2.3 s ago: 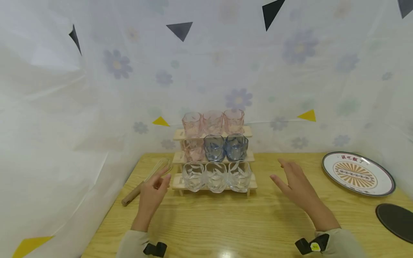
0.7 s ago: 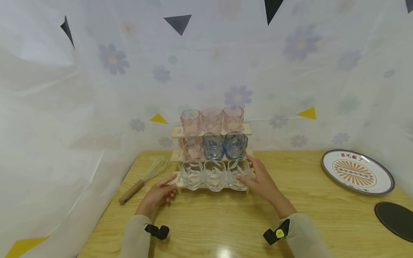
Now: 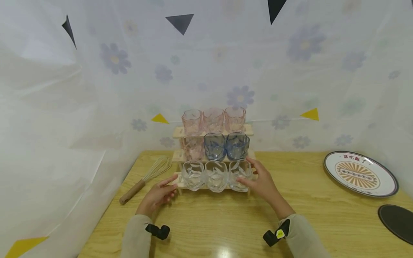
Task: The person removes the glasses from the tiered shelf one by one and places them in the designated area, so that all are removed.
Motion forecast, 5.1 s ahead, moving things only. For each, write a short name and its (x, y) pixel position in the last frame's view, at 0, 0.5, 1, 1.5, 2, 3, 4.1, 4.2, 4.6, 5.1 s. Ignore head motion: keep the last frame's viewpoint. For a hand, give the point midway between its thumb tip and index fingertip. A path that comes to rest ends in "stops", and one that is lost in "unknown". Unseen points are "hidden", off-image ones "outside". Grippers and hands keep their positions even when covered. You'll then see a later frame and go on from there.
clear glass tumbler: (241, 176) (243, 177) (255, 178) (268, 174) (271, 169) (266, 156) stops
right hand: (243, 169) (245, 169) (258, 169) (272, 165) (276, 161) (270, 148) (266, 149) (266, 148) (268, 148) (274, 149)

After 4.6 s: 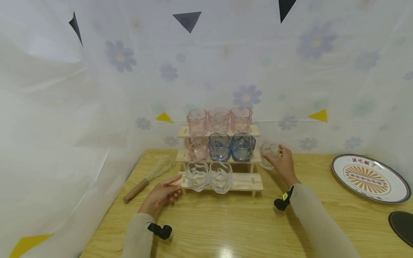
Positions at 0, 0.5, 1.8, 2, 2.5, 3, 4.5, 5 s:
clear glass tumbler: (221, 177) (221, 177) (221, 177) (221, 177) (221, 177) (221, 177) (230, 181) (249, 180)
right hand: (274, 149) (280, 150) (258, 172) (250, 175) (231, 176) (225, 172) (233, 175) (253, 174)

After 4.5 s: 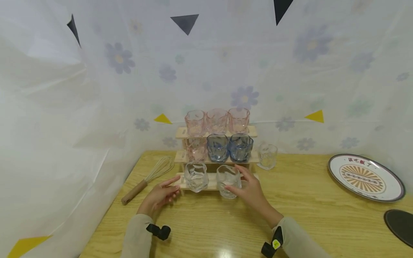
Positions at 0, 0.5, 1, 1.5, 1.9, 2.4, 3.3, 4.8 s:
clear glass tumbler: (228, 181) (247, 180) (268, 177) (283, 174) (289, 169) (291, 162) (288, 157) (287, 158)
right hand: (231, 176) (251, 174) (274, 172) (290, 169) (296, 165) (296, 161) (293, 157) (300, 154)

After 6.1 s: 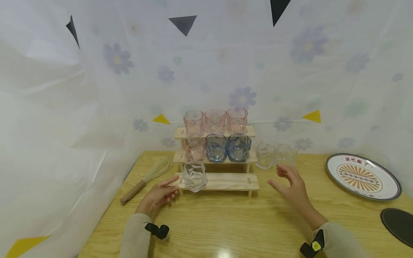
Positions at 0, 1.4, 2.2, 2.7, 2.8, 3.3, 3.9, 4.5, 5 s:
clear glass tumbler: (195, 176) (195, 176) (196, 176) (195, 176) (195, 176) (196, 176) (200, 179) (213, 183) (236, 180)
right hand: (274, 175) (210, 175) (199, 171) (196, 170) (196, 170) (196, 171) (201, 174) (215, 177) (239, 175)

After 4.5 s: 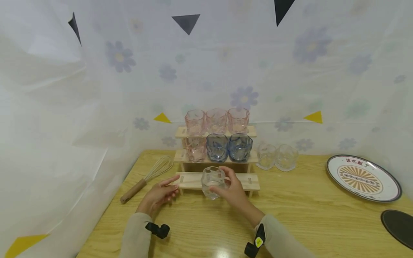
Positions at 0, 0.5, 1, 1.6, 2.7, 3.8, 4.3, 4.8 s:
clear glass tumbler: (214, 183) (237, 180) (260, 177) (293, 170) (311, 161) stops
right hand: (216, 177) (240, 175) (265, 172) (299, 166) (320, 156) (317, 155) (318, 155) (317, 151)

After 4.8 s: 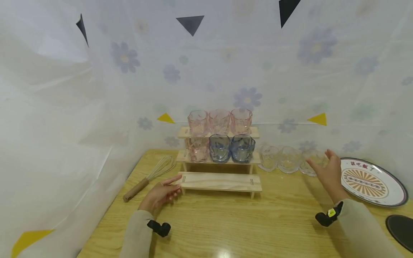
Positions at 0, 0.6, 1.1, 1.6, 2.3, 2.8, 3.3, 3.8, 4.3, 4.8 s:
blue glass tumbler: (243, 148) (243, 148) (243, 148) (243, 148) (243, 149) (243, 149) (244, 151) (255, 157) (268, 160) (279, 168)
right hand: (321, 154) (305, 150) (281, 150) (258, 148) (246, 142) (245, 142) (248, 144) (260, 149) (275, 153) (284, 160)

